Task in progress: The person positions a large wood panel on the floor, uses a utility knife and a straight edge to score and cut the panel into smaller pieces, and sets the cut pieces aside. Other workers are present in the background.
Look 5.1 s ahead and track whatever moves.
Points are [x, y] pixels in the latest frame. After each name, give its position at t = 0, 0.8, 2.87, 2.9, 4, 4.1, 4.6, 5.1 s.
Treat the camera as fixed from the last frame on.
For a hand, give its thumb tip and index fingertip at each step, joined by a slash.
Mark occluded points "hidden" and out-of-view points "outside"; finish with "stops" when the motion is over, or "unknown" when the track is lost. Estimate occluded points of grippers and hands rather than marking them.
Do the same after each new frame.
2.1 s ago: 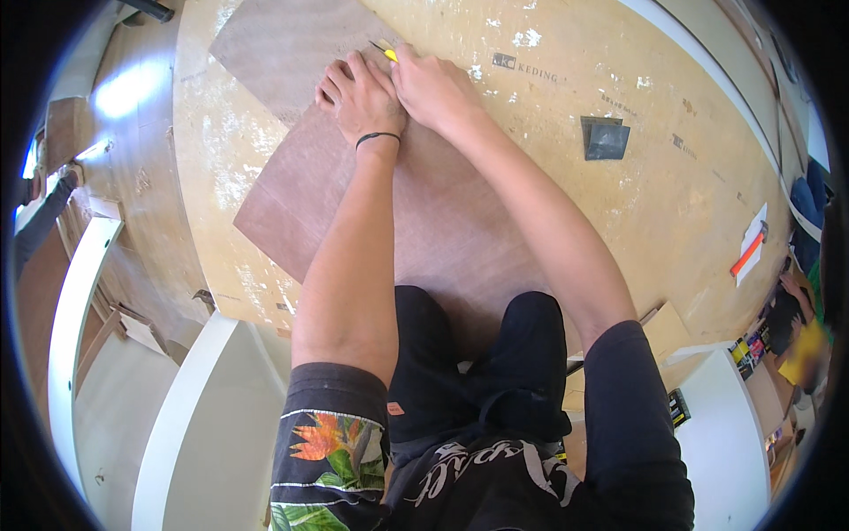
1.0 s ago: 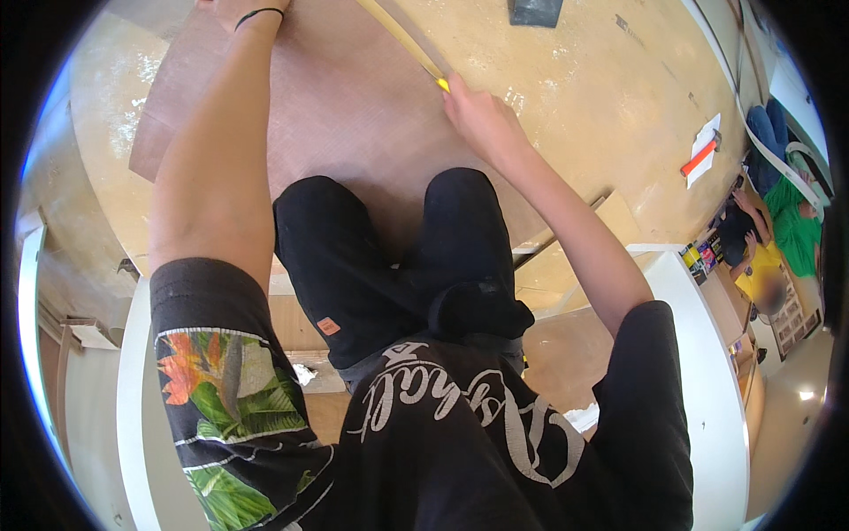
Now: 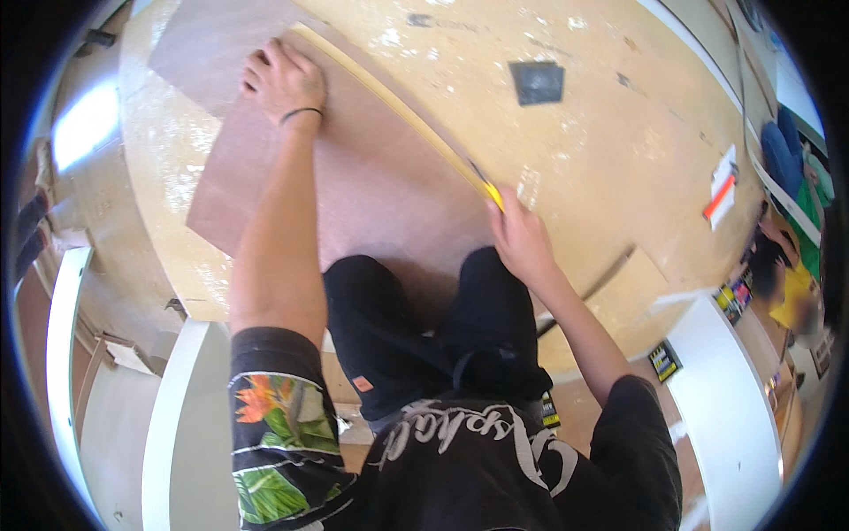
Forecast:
yellow utility knife: [497, 199] [304, 34] [516, 249] [501, 229] [310, 38] [306, 37] [332, 56] [462, 126]
right hand: [493, 209]/[498, 193] [303, 47]/[317, 37] [510, 257]/[518, 245] [493, 239]/[501, 224] [313, 46]/[320, 36] [309, 47]/[318, 39] [334, 70]/[346, 58] [453, 141]/[466, 122]

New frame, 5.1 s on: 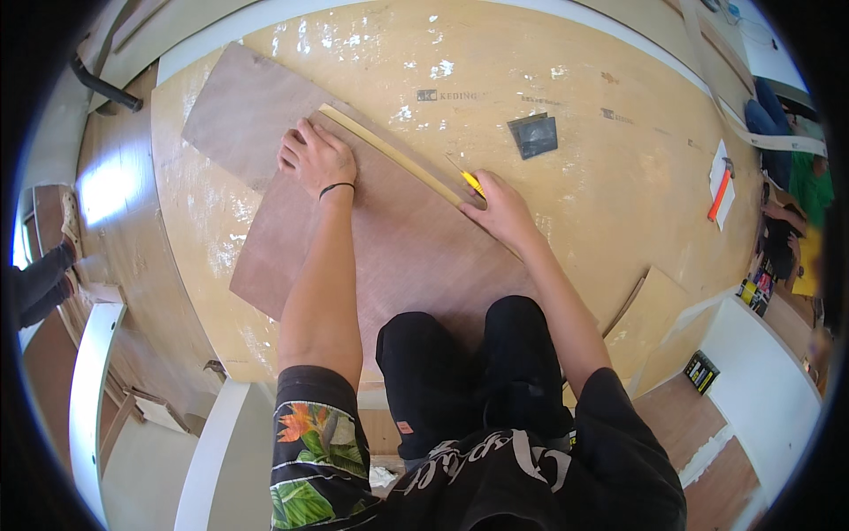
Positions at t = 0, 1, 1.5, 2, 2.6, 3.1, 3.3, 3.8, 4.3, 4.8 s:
large reddish-brown plywood panel: [385, 252] [385, 252] [385, 252] [385, 252] [385, 252] [409, 279] [408, 284] [394, 281] [390, 280] [438, 296]
yellow utility knife: [476, 186] [530, 399] [633, 382] [583, 366] [573, 306] [553, 296] [549, 291] [567, 268] [561, 279] [615, 290]
thin tan veneer strip: [431, 182] [550, 372] hidden hidden hidden hidden hidden hidden hidden hidden
left hand: [319, 129]/[307, 124] [458, 382]/[450, 361] [403, 94]/[358, 31] [335, 403]/[300, 388] [367, 324]/[363, 326] [319, 318]/[323, 316] [329, 319]/[320, 318] [308, 349]/[330, 338] [306, 342]/[327, 328] [327, 319]/[335, 304]
right hand: [470, 201]/[479, 182] [533, 407]/[540, 394] [625, 386]/[634, 372] [577, 374]/[582, 362] [557, 311]/[557, 316] [540, 292]/[547, 285] [534, 285]/[545, 280] [554, 253]/[558, 251] [548, 265]/[544, 253] [599, 276]/[589, 258]

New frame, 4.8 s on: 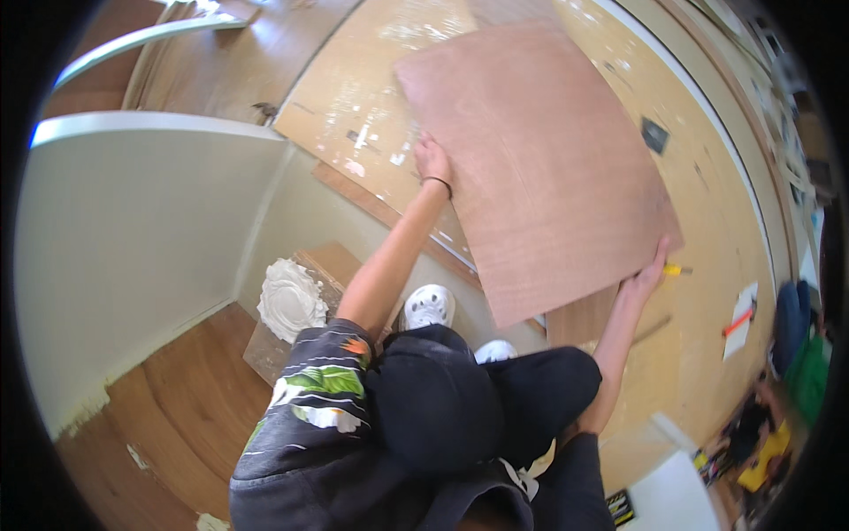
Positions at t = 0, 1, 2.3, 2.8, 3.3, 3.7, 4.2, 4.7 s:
large reddish-brown plywood panel: [537, 173] [700, 169] [528, 255] [548, 245] [564, 283] [570, 215] [632, 124] [543, 138]
yellow utility knife: [667, 269] hidden [634, 499] [630, 512] [631, 513] [652, 472] [721, 345] [683, 249]

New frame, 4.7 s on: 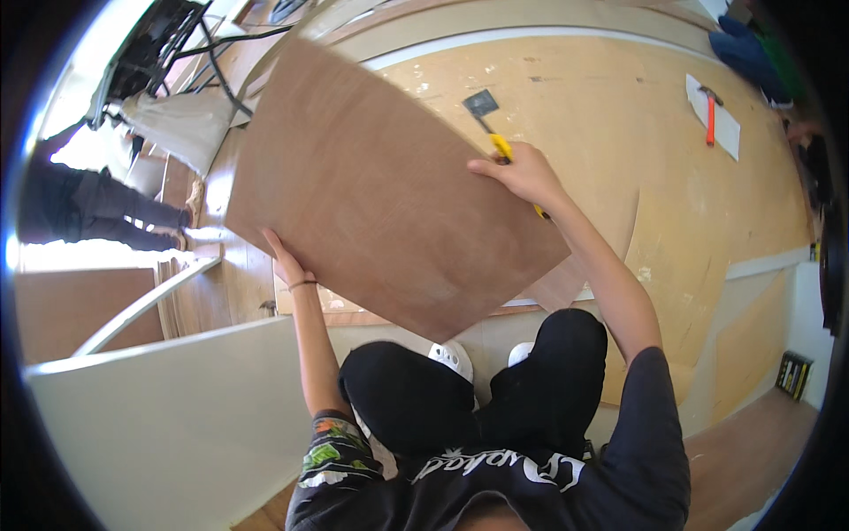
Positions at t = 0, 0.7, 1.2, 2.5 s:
large reddish-brown plywood panel: [385, 199] [412, 232] [405, 232] [422, 226]
yellow utility knife: [507, 153] [451, 158] [441, 167] [487, 169]
left hand: [267, 229]/[281, 227] [318, 241]/[328, 258] [327, 241]/[332, 273] [340, 247]/[349, 270]
right hand: [470, 171]/[498, 170] [437, 174]/[455, 169] [434, 179]/[450, 171] [475, 169]/[482, 163]

